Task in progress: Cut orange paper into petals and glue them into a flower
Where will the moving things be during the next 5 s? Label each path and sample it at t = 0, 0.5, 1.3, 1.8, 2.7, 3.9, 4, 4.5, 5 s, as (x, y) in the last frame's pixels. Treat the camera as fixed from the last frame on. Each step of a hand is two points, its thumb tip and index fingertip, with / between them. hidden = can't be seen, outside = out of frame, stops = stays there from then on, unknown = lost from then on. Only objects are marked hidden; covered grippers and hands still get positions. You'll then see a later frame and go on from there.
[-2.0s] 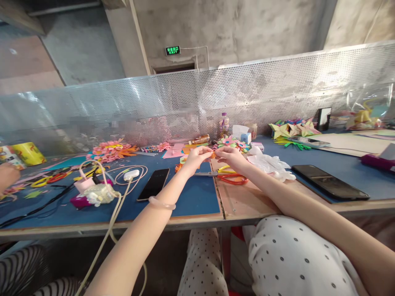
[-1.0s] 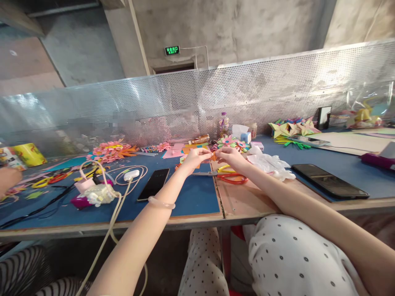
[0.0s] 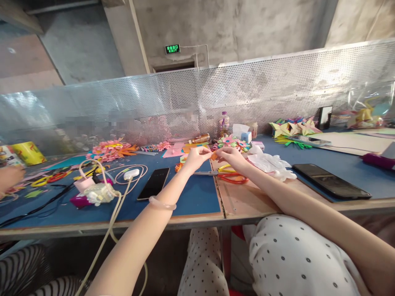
right hand: (216, 153)/(214, 156) (216, 153)/(215, 156) (215, 153)/(214, 156) (218, 149)/(214, 151) (216, 153)/(215, 153) (218, 151)/(216, 153) (218, 152)/(216, 153) (219, 149)/(216, 152) (217, 149)/(215, 148)

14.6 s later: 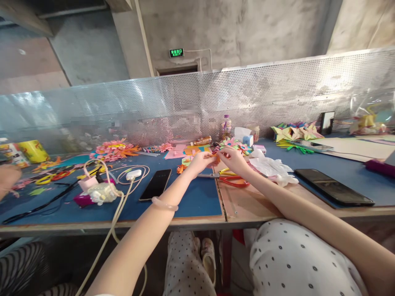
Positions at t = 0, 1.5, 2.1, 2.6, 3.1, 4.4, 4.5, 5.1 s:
left hand: (219, 156)/(218, 159) (218, 158)/(218, 160) (219, 158)/(219, 160) (218, 159)/(220, 159) (219, 160)/(221, 161) (217, 160)/(218, 160) (218, 162)/(219, 161) (220, 165)/(222, 166)
right hand: (219, 153)/(217, 157) (219, 156)/(217, 158) (219, 155)/(219, 160) (218, 155)/(217, 158) (217, 157)/(218, 160) (218, 157)/(220, 162) stops

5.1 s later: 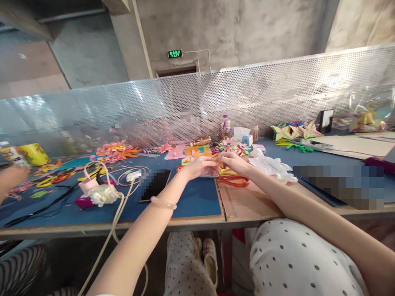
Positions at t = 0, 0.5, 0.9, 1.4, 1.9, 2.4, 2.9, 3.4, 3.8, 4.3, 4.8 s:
small folded orange paper petal: (218, 163) (218, 162) (216, 159) (214, 158) (194, 153) (179, 168) stops
flat orange paper square: hidden hidden hidden hidden (195, 167) (195, 167) (195, 167) (195, 167) (196, 166) (195, 152) (194, 156)
left hand: (219, 165)/(221, 165) (220, 165)/(219, 165) (217, 163)/(218, 163) (214, 162)/(215, 163) (191, 154)/(193, 155) (177, 158)/(177, 159) (174, 159)/(175, 158) (171, 158)/(172, 157) (177, 157)/(178, 158) (194, 158)/(197, 150) (195, 155)/(194, 154)
right hand: (216, 159)/(219, 165) (219, 158)/(221, 161) (217, 157)/(218, 161) (217, 158)/(218, 161) (225, 152)/(225, 154) (200, 161)/(199, 162) (174, 161)/(177, 163) (182, 162)/(186, 162) (197, 174)/(197, 167) (192, 156)/(193, 158) (196, 151)/(198, 159)

